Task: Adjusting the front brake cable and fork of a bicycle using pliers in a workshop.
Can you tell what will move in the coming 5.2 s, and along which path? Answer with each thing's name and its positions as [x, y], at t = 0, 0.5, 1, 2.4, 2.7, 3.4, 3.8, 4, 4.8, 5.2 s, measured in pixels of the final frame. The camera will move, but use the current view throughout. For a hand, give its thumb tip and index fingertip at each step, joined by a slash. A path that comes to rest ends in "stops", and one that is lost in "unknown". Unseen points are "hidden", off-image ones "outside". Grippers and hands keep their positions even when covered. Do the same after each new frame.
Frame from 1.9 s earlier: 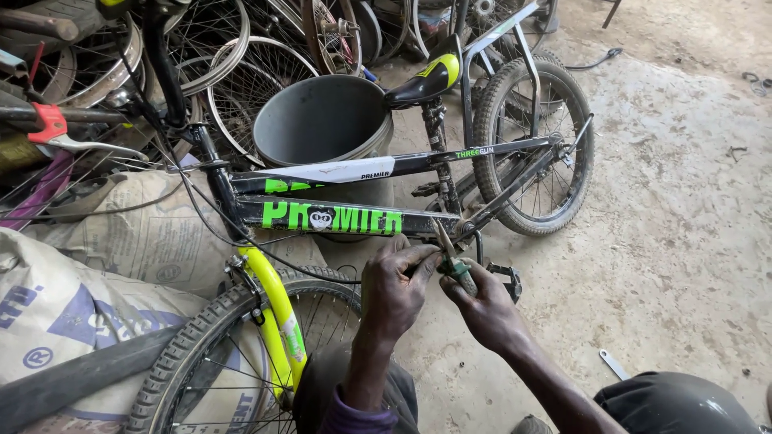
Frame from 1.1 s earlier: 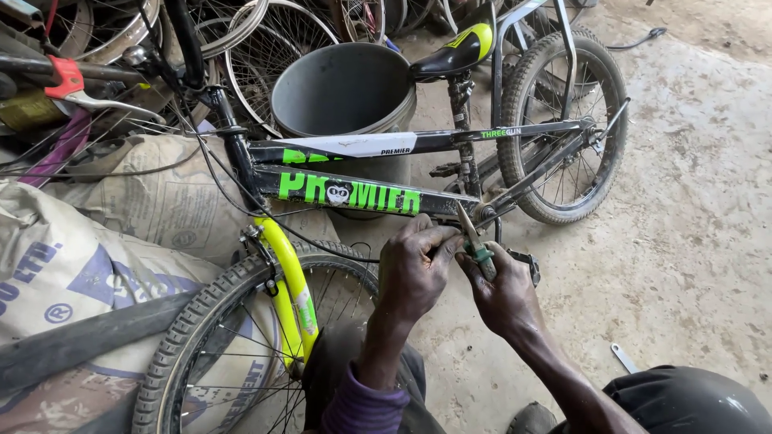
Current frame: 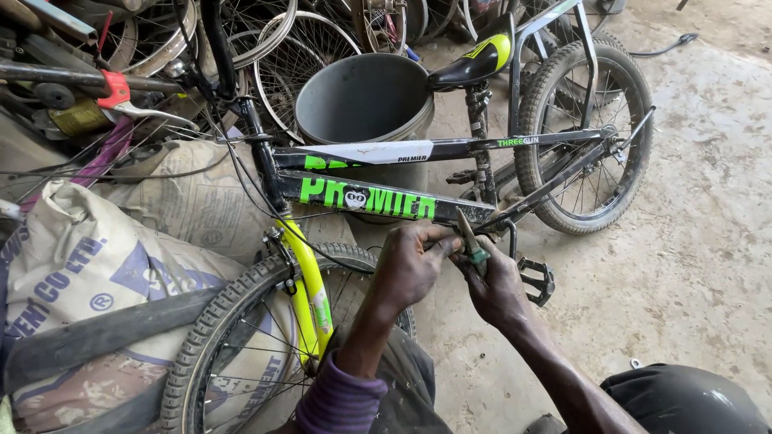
green-handled pliers: [474, 248] [462, 253] [463, 250] [474, 266] [471, 268] [461, 355] [420, 397] [420, 397] hidden hidden
brake cable with black housing: [308, 246] [300, 254] [301, 256] [314, 227] [319, 223] [311, 253] [309, 280] [311, 274] [306, 223] [298, 218]
left hand: [457, 240]/[460, 248] [443, 245]/[448, 253] [443, 249]/[451, 250] [444, 277]/[454, 274] [438, 291]/[445, 284] [442, 340]/[432, 329] [413, 372]/[401, 361] [373, 369]/[371, 337] [204, 115]/[214, 122] [212, 121]/[220, 121]
right hand: [453, 256]/[460, 252] [443, 272]/[457, 246] [444, 265]/[454, 242] [448, 285]/[442, 289] [451, 294]/[439, 282] [454, 356]/[462, 357] [365, 296]/[350, 293] [350, 305]/[338, 293] [347, 265]/[341, 258] [329, 257]/[324, 251]

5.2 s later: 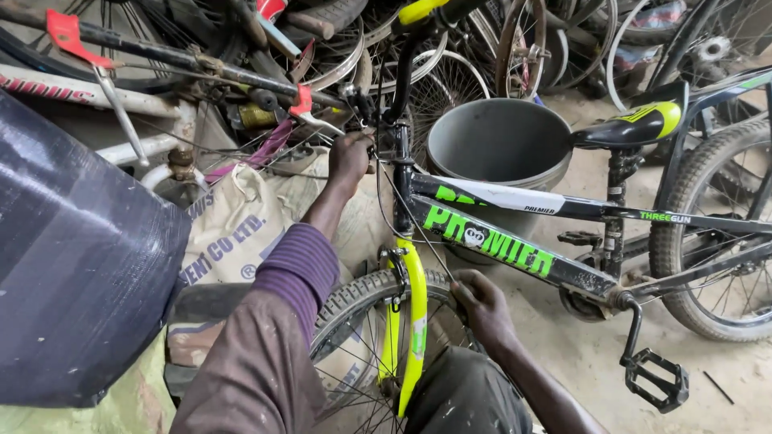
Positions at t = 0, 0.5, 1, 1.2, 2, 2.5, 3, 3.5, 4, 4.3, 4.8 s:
brake cable with black housing: [428, 241] [422, 214] [425, 201] [419, 213] [405, 224] [400, 226] [401, 217] [401, 213] stops
left hand: [372, 139]/[376, 139] [374, 141]/[379, 144] [374, 139]/[379, 146] [374, 140]/[379, 146] [376, 137]/[376, 142] [379, 177]/[383, 177] [355, 161]/[358, 161] [364, 138]/[368, 143] [358, 133]/[365, 138] [351, 125]/[360, 134] [357, 129]/[361, 133]
right hand: [454, 286]/[449, 279] [440, 252]/[437, 241] [443, 232]/[441, 217] [437, 242]/[431, 228] [420, 248]/[413, 237] [411, 239]/[402, 230] [407, 232]/[403, 218] [412, 228]/[407, 212] [412, 223]/[407, 211] [410, 218]/[399, 209] [407, 212]/[392, 208]

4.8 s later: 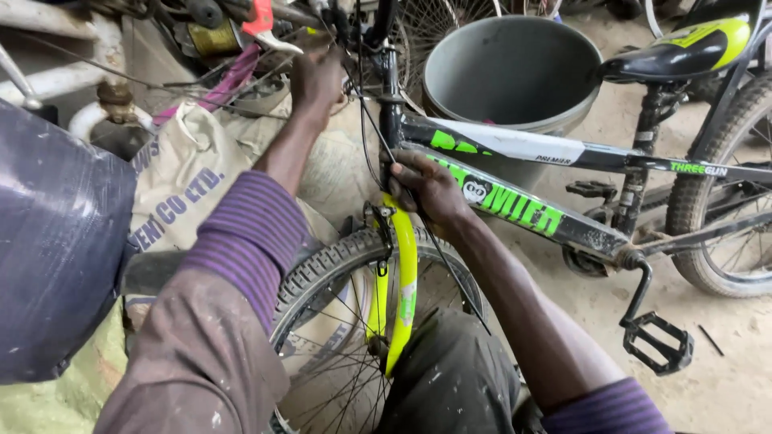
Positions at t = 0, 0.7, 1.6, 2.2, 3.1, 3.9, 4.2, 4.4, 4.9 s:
brake cable with black housing: [392, 159] [382, 156] [378, 145] [387, 175] [416, 212] [388, 174] [397, 179] [397, 188] [382, 211]
left hand: [338, 49]/[345, 55] [327, 39]/[337, 47] [324, 31]/[335, 37] [295, 78]/[309, 84] [444, 285]/[456, 297] [409, 202]/[431, 215] [413, 194]/[428, 213] [408, 204]/[427, 220] [392, 222]/[392, 233]
right hand: [400, 163]/[382, 156] [388, 161]/[379, 161] [382, 154]/[377, 156] [397, 186]/[391, 179] [477, 371]/[486, 389] [488, 359]/[505, 382] [470, 360]/[493, 386] [469, 365]/[483, 382] [436, 329]/[440, 331]

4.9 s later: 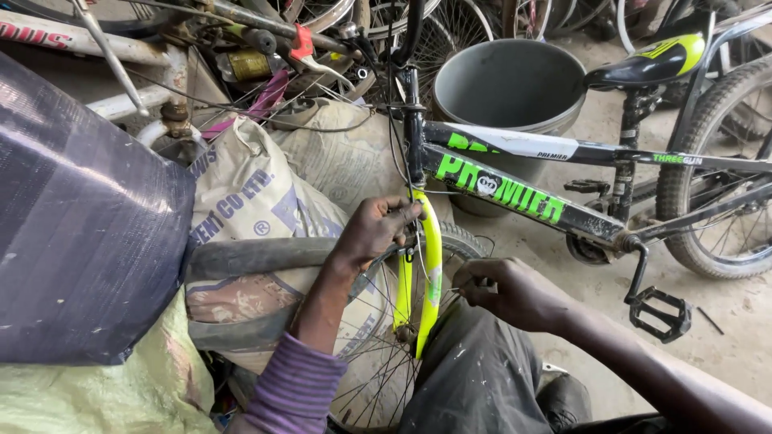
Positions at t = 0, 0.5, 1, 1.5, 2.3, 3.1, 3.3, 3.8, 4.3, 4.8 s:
brake cable with black housing: [410, 193] [439, 167] [447, 137] [437, 137] [438, 142] [427, 147] [428, 152] [433, 114] [424, 125] [426, 124]
left hand: [420, 201]/[418, 213] [403, 205]/[398, 209] [406, 205]/[401, 204] [407, 206]/[402, 203] [410, 204]/[402, 202] [410, 215]/[406, 212] [408, 220]/[409, 217] [414, 244]/[415, 242] [422, 268]/[424, 268] [421, 270]/[424, 270]
right hand: [462, 292]/[465, 294] [440, 240]/[440, 231] [420, 164]/[418, 158] [409, 173]/[409, 171] [410, 172]/[409, 170] [408, 195]/[404, 190] [419, 217]/[411, 184] [408, 177]/[416, 162] [396, 190]/[397, 181] [403, 177]/[404, 181]

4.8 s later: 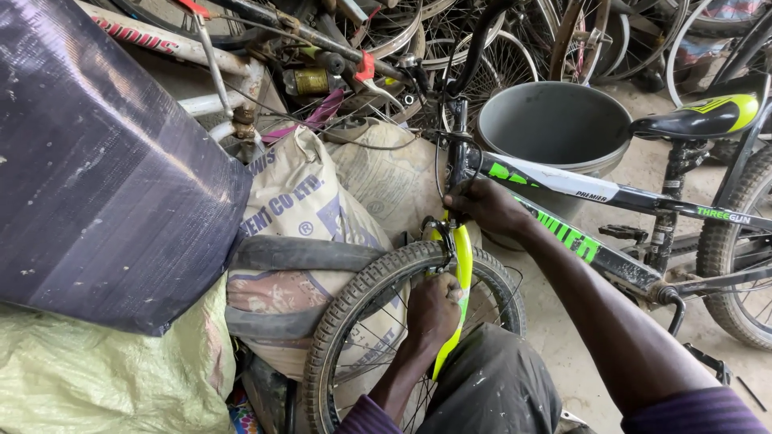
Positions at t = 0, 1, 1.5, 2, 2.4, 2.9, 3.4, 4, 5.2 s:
brake cable with black housing: [479, 153] [474, 169] [472, 166] [472, 169] [473, 168] [473, 167] [471, 165] [473, 166] [473, 173]
left hand: [456, 292]/[459, 293] [447, 271]/[427, 246] [432, 275]/[411, 247] [447, 255]/[442, 243] [447, 252]/[441, 243] [446, 256]/[439, 247] [432, 276]/[408, 244] [433, 284]/[408, 261] [435, 276]/[409, 257]
right hand: [451, 200]/[450, 204] [471, 273]/[466, 259] [472, 243]/[476, 234] [462, 235]/[466, 228] [458, 234]/[462, 227] [452, 236]/[458, 232] [455, 233]/[460, 231] [455, 233]/[460, 230] [453, 237]/[463, 240]

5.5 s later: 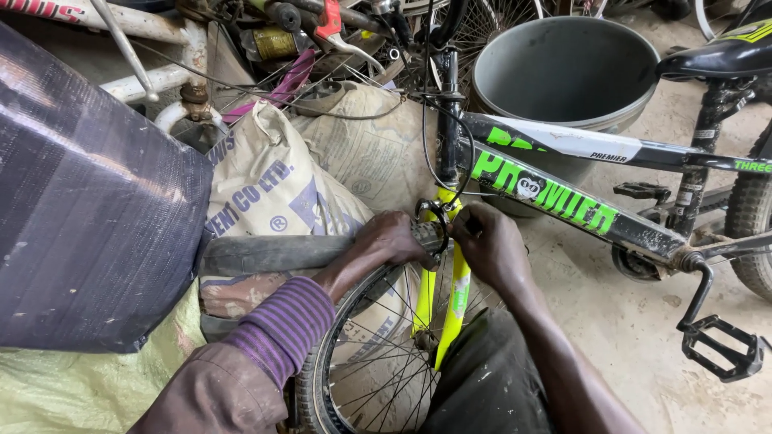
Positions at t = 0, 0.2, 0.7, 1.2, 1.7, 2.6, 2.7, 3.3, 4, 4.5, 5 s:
left hand: [430, 269]/[403, 247] [426, 262]/[400, 248] [423, 259]/[403, 250] [431, 260]/[407, 241] [436, 267]/[409, 241] [434, 270]/[410, 246] [434, 271]/[409, 246] [432, 253]/[415, 236] [432, 274]/[408, 247] [433, 270]/[409, 244] [434, 268]/[411, 244]
right hand: [448, 230]/[460, 235] [443, 246]/[461, 233] [447, 242]/[456, 225] [453, 254]/[460, 243] [452, 270]/[450, 262] [454, 293]/[460, 287] [452, 294]/[458, 276] [453, 257]/[452, 254] [457, 258]/[454, 259] [457, 224]/[455, 223] [456, 220]/[453, 224]

